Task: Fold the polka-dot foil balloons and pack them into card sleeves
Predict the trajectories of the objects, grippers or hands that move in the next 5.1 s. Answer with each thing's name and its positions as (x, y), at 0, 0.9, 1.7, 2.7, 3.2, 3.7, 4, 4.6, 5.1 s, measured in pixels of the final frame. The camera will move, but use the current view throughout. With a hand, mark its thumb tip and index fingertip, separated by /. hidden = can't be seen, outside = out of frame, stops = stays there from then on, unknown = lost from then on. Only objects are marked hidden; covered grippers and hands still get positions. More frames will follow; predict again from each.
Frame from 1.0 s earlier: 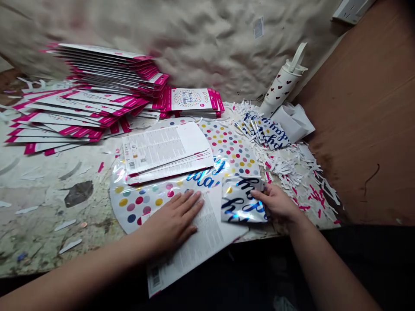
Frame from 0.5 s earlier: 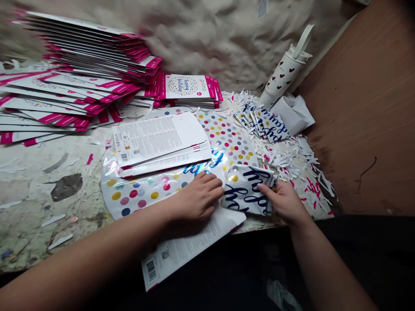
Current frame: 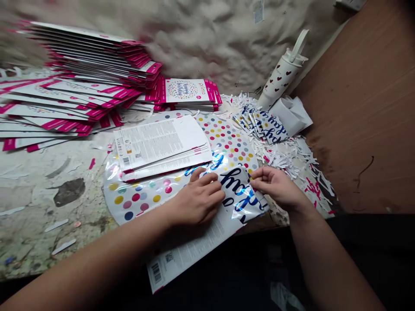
white and pink card sleeve: (193, 240) (227, 218) (221, 224) (222, 174) (219, 176) (222, 173) (221, 176) (210, 182) (191, 111)
left hand: (217, 205)/(217, 205) (203, 188)/(204, 172) (206, 196)/(202, 212) (192, 198)/(205, 185) (209, 209)/(201, 211) (206, 201)/(202, 208) (204, 191)/(201, 195) (199, 188)/(198, 180) (116, 110)/(131, 89)
right hand: (243, 185)/(245, 181) (239, 167)/(231, 161) (216, 194)/(210, 197) (240, 198)/(228, 185) (229, 209)/(227, 210) (234, 204)/(223, 191) (221, 209)/(214, 199) (244, 189)/(248, 195) (255, 144)/(258, 126)

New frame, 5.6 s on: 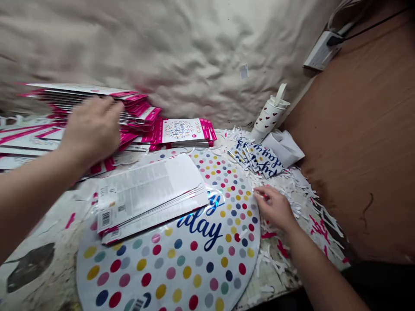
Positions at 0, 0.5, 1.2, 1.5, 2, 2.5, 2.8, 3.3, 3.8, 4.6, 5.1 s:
folded polka-dot foil balloon: (263, 161) (258, 160) (228, 291) (248, 243) (240, 258) (228, 255) (223, 240) (220, 247) (215, 257) hidden hidden
white and pink card sleeve: (150, 187) (153, 187) outside (171, 297) outside outside outside (182, 294) (222, 243) (227, 306) (227, 310)
left hand: (132, 136)/(125, 118) (152, 218)/(169, 193) (194, 283)/(206, 277) (188, 283)/(198, 256) (208, 267)/(212, 260) (212, 271)/(209, 265) (209, 267)/(207, 262) (203, 262)/(206, 253) (205, 282)/(189, 220) (211, 266)/(199, 304) (209, 268)/(205, 301)
right hand: (258, 192)/(254, 187) (270, 167)/(268, 162) (242, 257)/(229, 232) (255, 235)/(250, 225) (239, 242)/(238, 236) (225, 232)/(231, 224) (219, 224)/(223, 220) (224, 243)/(218, 224) (228, 275)/(237, 227) (215, 260)/(206, 262) (218, 259)/(214, 265)

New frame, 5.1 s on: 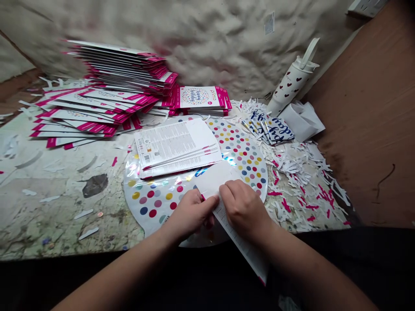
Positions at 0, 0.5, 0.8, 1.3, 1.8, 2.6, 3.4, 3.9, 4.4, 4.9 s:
white and pink card sleeve: (233, 220) (236, 212) (239, 210) (236, 187) (226, 182) (227, 174) (214, 158) (247, 186) (114, 26) (104, 42)
left hand: (220, 199)/(216, 219) (225, 198)/(222, 219) (222, 200)/(221, 219) (205, 194)/(215, 180) (212, 216)/(213, 216) (215, 192)/(215, 196) (216, 197)/(214, 202) (211, 187)/(217, 187) (85, 22)/(91, 23) (185, 159)/(179, 140)
right hand: (228, 194)/(224, 199) (236, 195)/(229, 186) (280, 170)/(275, 169) (251, 205)/(241, 189) (234, 221)/(227, 217) (235, 209)/(223, 196) (222, 195)/(218, 197) (264, 175)/(264, 150) (216, 192)/(209, 186) (270, 137)/(278, 130)

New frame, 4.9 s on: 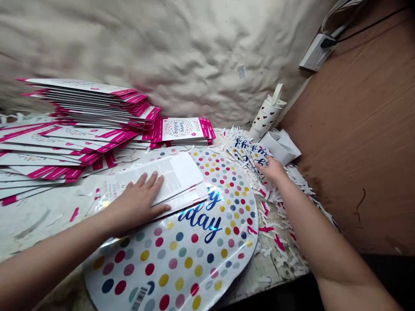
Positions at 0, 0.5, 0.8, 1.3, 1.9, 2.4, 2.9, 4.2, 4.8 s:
folded polka-dot foil balloon: (259, 158) (251, 157) (216, 245) (236, 223) (227, 241) (227, 232) hidden hidden hidden
white and pink card sleeve: (159, 183) (169, 233) (151, 309) (169, 280) (169, 295) (178, 298) (185, 283) (220, 269) (226, 284)
left hand: (169, 201)/(163, 177) (181, 265)/(188, 234) (195, 232)/(202, 236) (193, 247)/(204, 241) (205, 254)/(205, 251) (205, 239)/(206, 238) (204, 234)/(208, 229) (208, 258)/(203, 293) (213, 265)/(212, 297)
right hand: (257, 167)/(263, 159) (257, 170)/(256, 156) (218, 252)/(222, 210) (243, 214)/(243, 206) (231, 228)/(231, 219) (232, 216)/(231, 211) (222, 230)/(210, 228) (214, 252)/(208, 257) (221, 247)/(217, 251)

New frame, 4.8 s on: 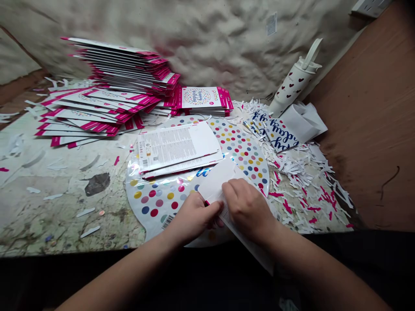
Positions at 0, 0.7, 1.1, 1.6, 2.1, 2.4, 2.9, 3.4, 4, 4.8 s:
white and pink card sleeve: (235, 216) (243, 213) (235, 174) (214, 178) (214, 169) (215, 171) (221, 172) (234, 172) (99, 37) (102, 43)
white and pink card sleeve: (178, 144) (178, 144) (178, 144) (178, 144) (178, 144) (178, 144) (178, 144) (178, 144) (178, 144) (189, 182)
left hand: (225, 203)/(223, 224) (226, 203)/(226, 221) (223, 197)/(216, 174) (206, 218)/(211, 211) (202, 195)/(201, 196) (205, 193)/(206, 199) (206, 194)/(207, 202) (199, 193)/(205, 134) (113, 42)/(105, 38) (208, 200)/(211, 183)
right hand: (232, 193)/(228, 197) (279, 174)/(272, 176) (252, 198)/(238, 176) (233, 215)/(225, 213) (227, 203)/(214, 191) (222, 204)/(216, 192) (215, 205)/(209, 193) (265, 173)/(265, 157) (243, 159)/(239, 153) (266, 146)/(262, 129)

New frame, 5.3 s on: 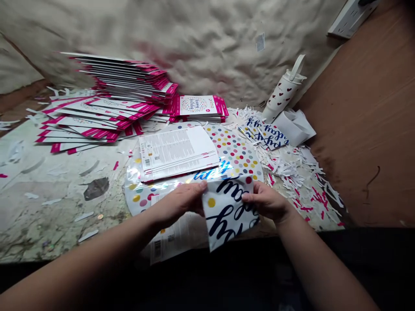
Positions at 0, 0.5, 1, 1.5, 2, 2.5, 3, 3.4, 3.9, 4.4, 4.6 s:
folded polka-dot foil balloon: (230, 210) (251, 194) (243, 196) hidden hidden hidden hidden hidden hidden hidden hidden
white and pink card sleeve: (182, 235) (192, 224) (193, 224) (202, 197) (222, 205) (226, 215) (226, 217) (228, 198) (225, 187) (213, 185) (214, 185)
left hand: (208, 186)/(216, 199) (223, 205)/(225, 203) (223, 203)/(222, 202) (220, 181)/(222, 181) (214, 179)/(208, 161) (212, 197)/(204, 215) (215, 199)/(210, 218) (212, 193)/(212, 210) (211, 191)/(212, 199) (195, 206)/(207, 199) (203, 219)/(209, 214)
right hand: (245, 194)/(237, 186) (260, 191)/(258, 188) (247, 184)/(248, 181) (242, 184)/(252, 155) (241, 171)/(236, 165) (220, 195)/(214, 199) (222, 197)/(219, 202) (246, 199)/(250, 172) (248, 173)/(255, 150) (231, 209)/(217, 202) (226, 224)/(220, 219)

